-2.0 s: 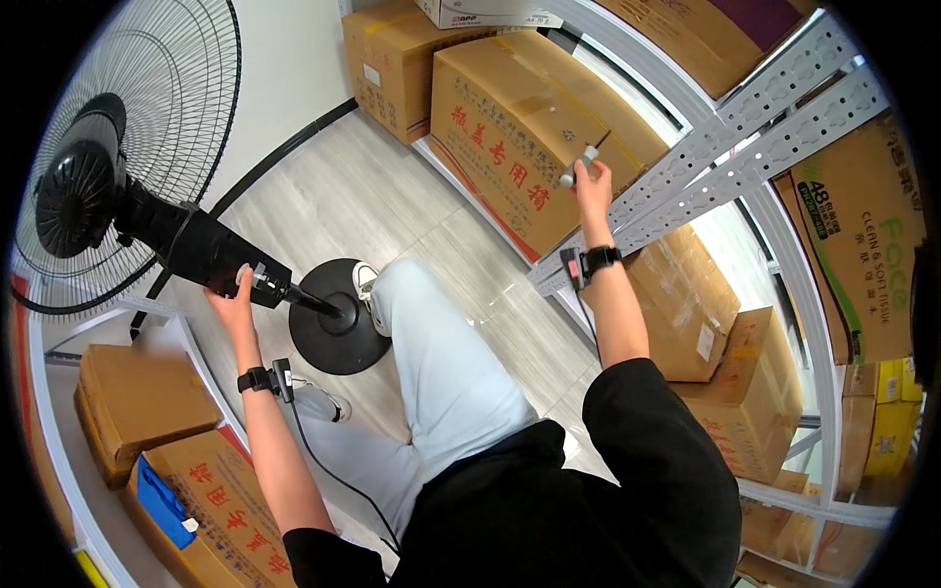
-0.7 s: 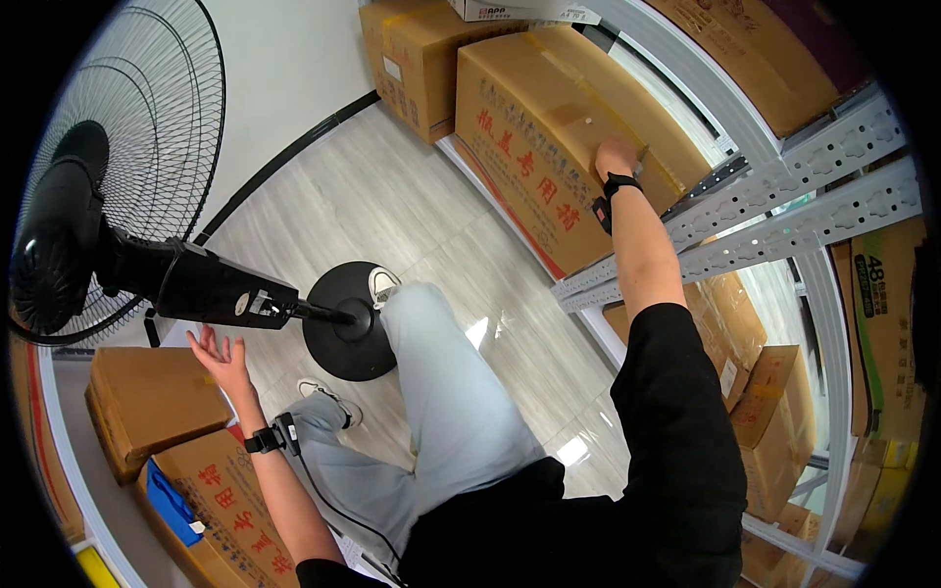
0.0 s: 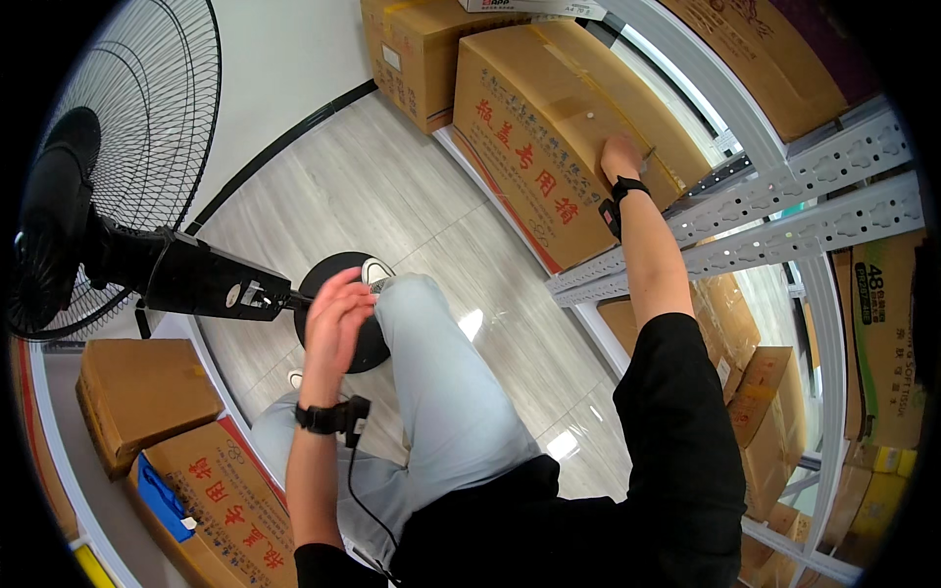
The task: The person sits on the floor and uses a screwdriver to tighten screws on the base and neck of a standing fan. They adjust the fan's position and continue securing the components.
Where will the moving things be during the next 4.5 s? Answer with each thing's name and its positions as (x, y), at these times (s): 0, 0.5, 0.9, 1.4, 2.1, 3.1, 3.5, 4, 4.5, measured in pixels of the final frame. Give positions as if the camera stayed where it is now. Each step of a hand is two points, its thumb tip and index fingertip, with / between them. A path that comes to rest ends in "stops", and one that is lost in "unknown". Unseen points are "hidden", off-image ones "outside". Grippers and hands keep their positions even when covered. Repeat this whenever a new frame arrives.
small metal screws: hidden hidden hidden hidden (448, 261) (460, 283) stops
left hand: (351, 292)/(355, 268) (460, 263)/(476, 260) (452, 260)/(471, 257) (461, 257)/(479, 252) (441, 256)/(461, 252) (460, 260)/(481, 262) (463, 258)/(483, 261) (464, 260)/(482, 262) (447, 253)/(471, 253)
right hand: (612, 144)/(615, 144) (617, 144)/(619, 142) (612, 141)/(616, 142) (631, 121)/(626, 134) (450, 288)/(449, 279) (614, 148)/(614, 148) (613, 151)/(614, 153) (614, 142)/(614, 143) (466, 272)/(463, 260)

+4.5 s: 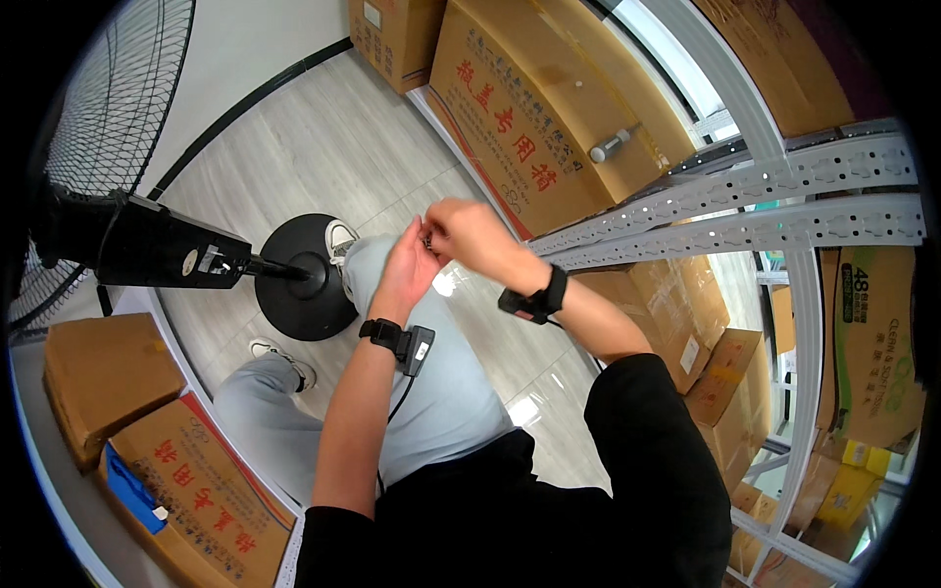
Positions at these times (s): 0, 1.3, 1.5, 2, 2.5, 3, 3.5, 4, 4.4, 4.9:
grey and white screwdriver: (617, 141) (618, 132) (477, 149) (245, 373) (248, 369) (251, 361) (247, 352) (254, 343) (245, 344) (239, 340)
small metal screws: (428, 241) (268, 304) (255, 317) (253, 327) (255, 324) (259, 321) (257, 313) (256, 305) (255, 299) hidden
left hand: (418, 215)/(443, 215) (258, 283)/(269, 272) (242, 302)/(251, 290) (238, 309)/(244, 301) (243, 306)/(249, 299) (247, 302)/(257, 295) (250, 286)/(259, 285) (252, 279)/(257, 275) (247, 279)/(253, 276) (242, 280)/(232, 261)
right hand: (438, 235)/(435, 223) (608, 129)/(617, 125) (509, 161)/(510, 139) (316, 332)/(308, 316) (317, 332)/(311, 314) (321, 329)/(315, 310) (315, 320)/(314, 303) (308, 326)/(317, 311) (300, 320)/(309, 311) (296, 311)/(302, 311)

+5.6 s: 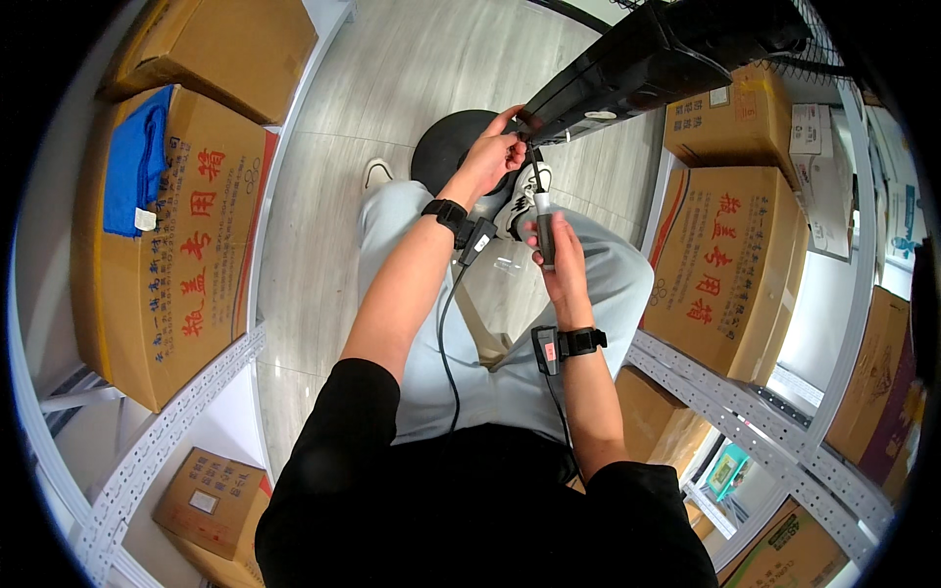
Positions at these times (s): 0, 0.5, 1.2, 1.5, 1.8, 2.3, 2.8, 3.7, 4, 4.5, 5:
right hand: (554, 216)/(543, 218) (557, 218)/(544, 219) (556, 219)/(541, 220) (548, 226)/(539, 224) (552, 228)/(542, 230) (552, 229)/(536, 231) stops

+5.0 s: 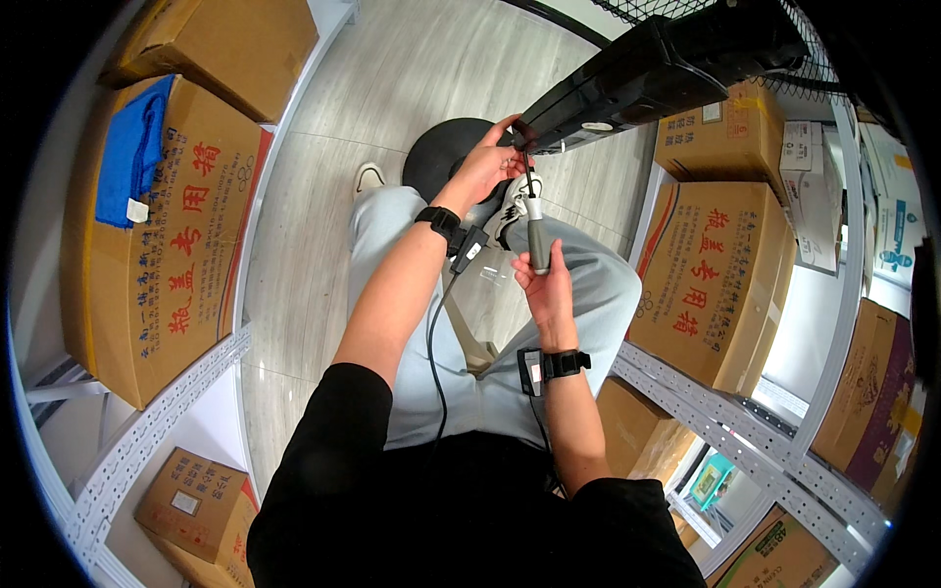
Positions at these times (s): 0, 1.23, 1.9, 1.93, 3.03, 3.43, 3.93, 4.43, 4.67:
grey and white screwdriver: (534, 209) (531, 209) (532, 232) (533, 234) (523, 245) (538, 249) (630, 265) (751, 231) (754, 220)
small metal screws: hidden hidden (492, 176) (492, 176) (477, 188) (491, 186) (593, 172) (680, 107) (677, 103)
left hand: (516, 151)/(519, 118) (517, 153)/(520, 121) (506, 161)/(510, 153) (504, 162)/(508, 154) (488, 161)/(499, 162) (506, 160)/(517, 161) (619, 143)/(626, 149) (707, 86)/(716, 90) (706, 84)/(717, 89)
right hand: (550, 242)/(530, 246) (547, 235)/(529, 235) (542, 253)/(526, 251) (542, 254)/(527, 253) (532, 269)/(538, 261) (550, 275)/(546, 267) (618, 303)/(640, 280) (729, 275)/(751, 254) (735, 265)/(752, 243)

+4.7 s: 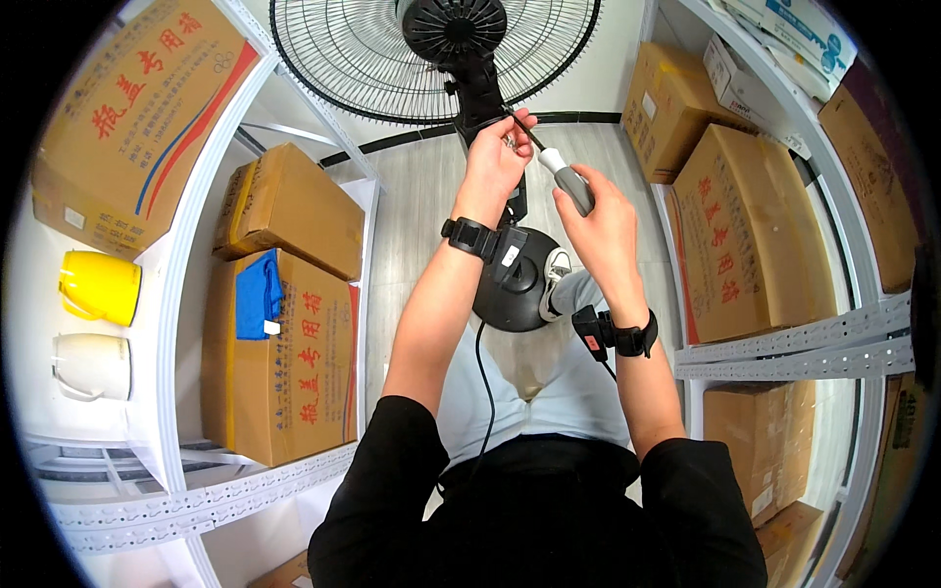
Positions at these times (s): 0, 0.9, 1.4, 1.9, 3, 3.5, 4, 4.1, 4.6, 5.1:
grey and white screwdriver: (551, 160) (538, 144) (535, 143) (536, 143) (539, 143) stops
left hand: (511, 119)/(524, 113) (515, 120)/(524, 115) (515, 116)/(527, 114) (514, 118)/(526, 115) (518, 113)/(528, 119) (523, 114)/(533, 115) (513, 110)/(528, 115) (512, 111)/(528, 117) (477, 110)/(468, 104) (494, 122)/(479, 110)
right hand: (564, 192)/(577, 171) (552, 173)/(574, 151) (552, 170)/(573, 149) (553, 174)/(572, 148) (557, 175)/(576, 157) (559, 173)/(581, 152) (556, 178)/(574, 155) stops

